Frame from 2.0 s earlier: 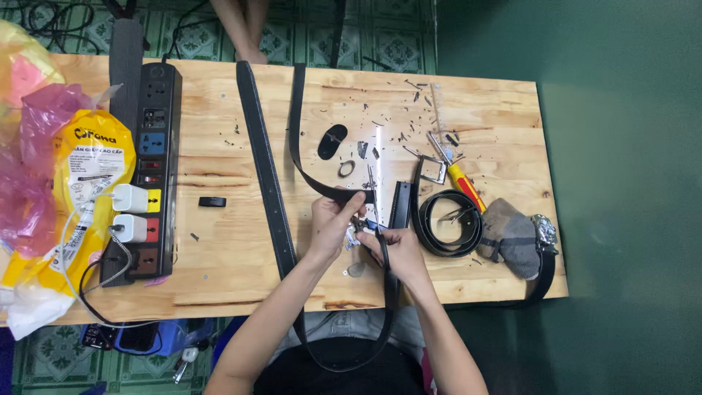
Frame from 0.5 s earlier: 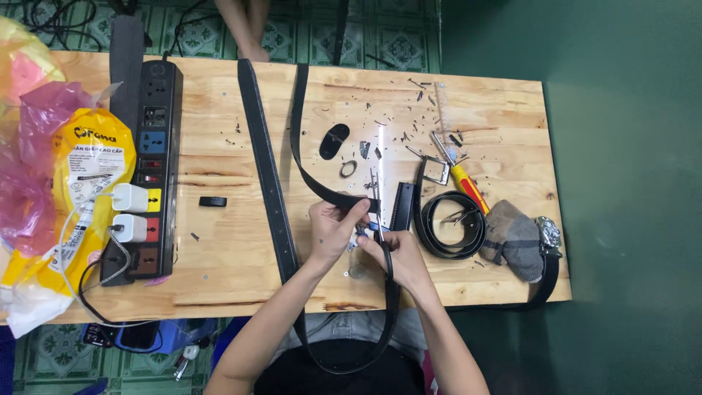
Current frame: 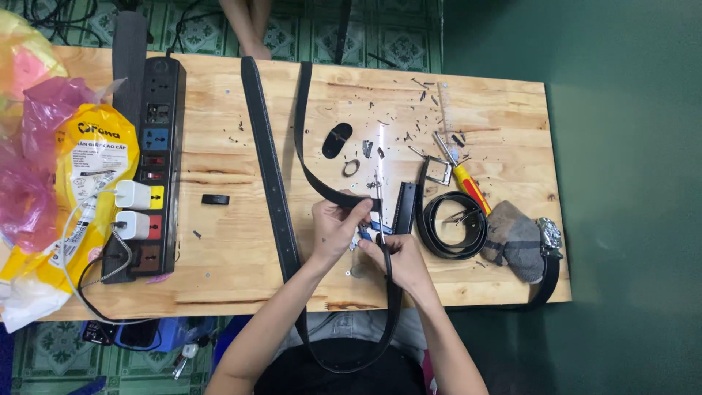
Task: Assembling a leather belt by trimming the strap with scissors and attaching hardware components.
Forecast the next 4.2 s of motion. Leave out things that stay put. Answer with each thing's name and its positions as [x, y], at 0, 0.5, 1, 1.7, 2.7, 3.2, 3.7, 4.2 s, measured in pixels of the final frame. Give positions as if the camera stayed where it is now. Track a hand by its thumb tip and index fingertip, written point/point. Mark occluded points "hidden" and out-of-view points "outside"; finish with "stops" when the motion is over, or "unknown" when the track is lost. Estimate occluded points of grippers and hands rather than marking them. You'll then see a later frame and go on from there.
narrow black leather strap: [299, 154] [299, 154] [295, 152] [296, 148] [288, 130] [336, 100] [328, 82] [319, 83]
black-handled scissors: [381, 223] [381, 222] [377, 218] [379, 215] [512, 161] [509, 168] stops
left hand: [372, 200]/[370, 205] [374, 202]/[370, 208] [371, 198]/[367, 204] [371, 199]/[368, 203] [364, 182]/[368, 164] [372, 171]/[382, 163] [366, 172]/[375, 189] [355, 161]/[363, 180]
right hand: [361, 243]/[378, 263] [360, 236]/[374, 257] [358, 239]/[373, 259] [363, 228]/[379, 259] [511, 180]/[520, 174] [514, 192]/[528, 183] [409, 174]/[396, 164] [366, 184]/[368, 170]

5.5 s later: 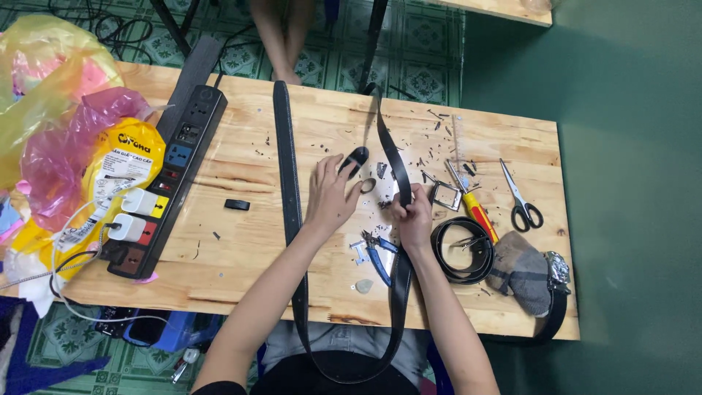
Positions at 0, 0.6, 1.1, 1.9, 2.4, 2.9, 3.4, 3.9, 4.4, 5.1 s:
black oval leather tab: [354, 161] [353, 175] [365, 178] [363, 175] [362, 183] [361, 181] [381, 196] stops
small belt keeper ring: [367, 185] [367, 185] [375, 179] [371, 180] [373, 179] [375, 178] hidden hidden hidden [392, 195]
left hand: [360, 184]/[355, 165] [359, 195]/[359, 169] [365, 190]/[374, 173] [367, 184]/[369, 178] [369, 191]/[364, 184] [373, 185]/[372, 172] [392, 211]/[388, 185] [386, 210]/[384, 188] [382, 211]/[383, 185] [382, 204]/[382, 186]
right hand: [407, 207]/[404, 192] [418, 197]/[404, 196] [418, 194]/[395, 194] [425, 190]/[396, 193] [424, 189]/[395, 193] [400, 196]/[387, 192] [393, 194]/[391, 195] [391, 194]/[391, 195] [388, 196]/[388, 194] [396, 192]/[397, 192]

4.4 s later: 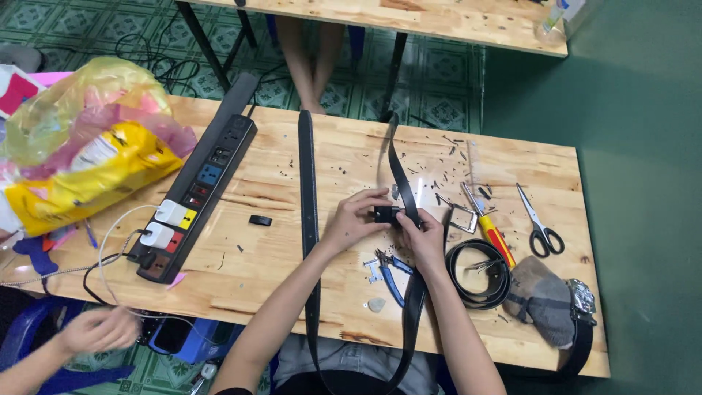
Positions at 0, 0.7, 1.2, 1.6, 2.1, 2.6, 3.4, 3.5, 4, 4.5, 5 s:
black oval leather tab: [384, 214] [388, 215] [381, 203] [388, 211] [388, 213] [389, 215] [386, 205] [387, 205] [385, 204] [361, 182] [353, 180]
left hand: [391, 228]/[392, 204] [391, 221]/[391, 204] [385, 214]/[383, 200] [387, 220]/[376, 189] [392, 216]/[390, 200] [394, 226]/[395, 203] [392, 217]/[390, 194] [392, 218]/[390, 195] [391, 217]/[388, 192] [357, 186]/[356, 168] [338, 176]/[342, 163]
right hand: [398, 215]/[399, 213] [406, 211]/[407, 211] [413, 211]/[413, 209] [419, 211]/[419, 208] [409, 213]/[408, 211] [406, 213]/[408, 210] [416, 211]/[415, 208] [414, 211]/[413, 208] [413, 212]/[414, 207] [405, 215]/[411, 209] [411, 212]/[411, 209]

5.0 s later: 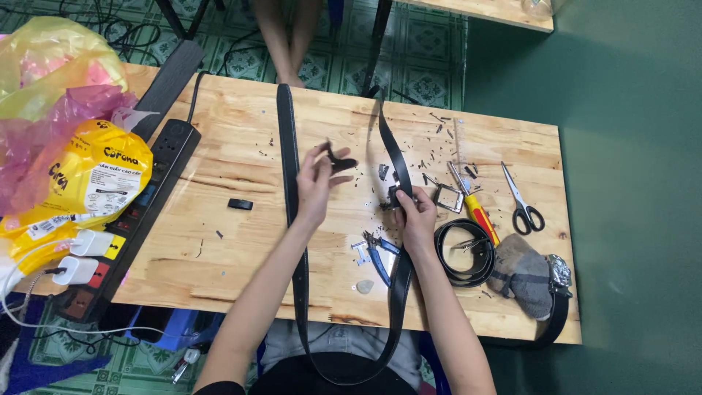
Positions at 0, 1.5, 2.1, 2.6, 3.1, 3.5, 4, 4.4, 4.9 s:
black oval leather tab: [340, 161] [354, 174] [376, 191] [374, 194] [368, 195] [369, 197] [374, 196] [371, 194] [359, 178]
left hand: [324, 157]/[328, 143] [342, 167]/[350, 160] [380, 200]/[380, 174] [380, 197]/[378, 175] [377, 197]/[376, 184] [378, 201]/[377, 187] [377, 196]/[381, 182] [381, 204]/[381, 179] [365, 187]/[365, 169]

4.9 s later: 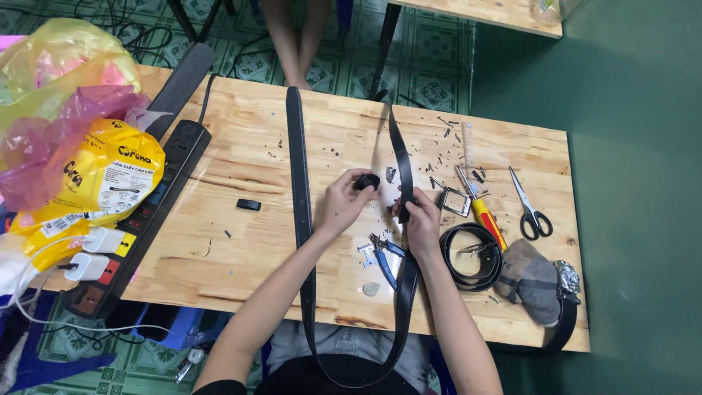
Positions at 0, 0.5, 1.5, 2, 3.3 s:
narrow black leather strap: [398, 145] [394, 146] [369, 158] stops
black oval leather tab: [366, 181] [326, 163] [253, 162] stops
left hand: [372, 189]/[371, 172] [324, 174]/[325, 151] [384, 232]/[392, 185] [387, 230]/[390, 189] [379, 219]/[390, 184]
right hand: [406, 203]/[400, 187] [396, 206]/[394, 190] [392, 214]/[379, 200] [392, 209]/[379, 198] [386, 215]/[381, 204]

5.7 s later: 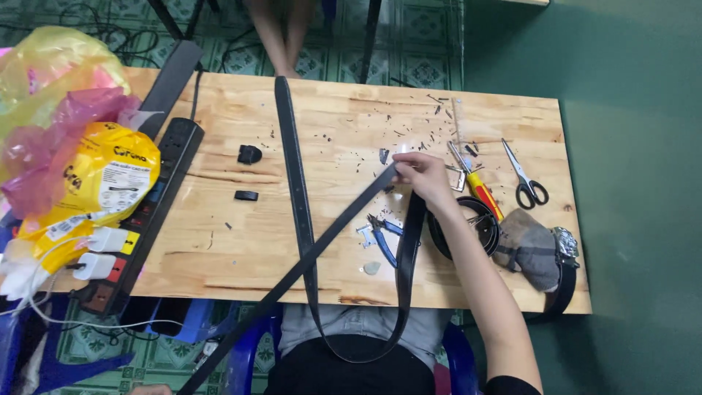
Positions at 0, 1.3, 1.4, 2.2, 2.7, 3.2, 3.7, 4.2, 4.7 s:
narrow black leather strap: [294, 274] [331, 219] [326, 224] [325, 220] [319, 240] [317, 248] [326, 238] [325, 241] [324, 249]
black-handled scissors: [523, 178] [521, 158] [523, 165] [402, 145] [383, 164] [377, 178] [377, 180] [378, 176] [373, 175]
left hand: outside/[167, 394] [369, 160]/[370, 143] [368, 158]/[369, 146] [354, 139]/[353, 128] [356, 146]/[355, 134] [359, 149]/[358, 138] stops
right hand: [396, 167]/[395, 156] [510, 180]/[522, 164] [515, 189]/[526, 173] [402, 166]/[400, 156] [371, 181]/[376, 170] [366, 195]/[374, 194] [369, 194]/[381, 195] [377, 188]/[390, 180] [381, 182]/[379, 168]

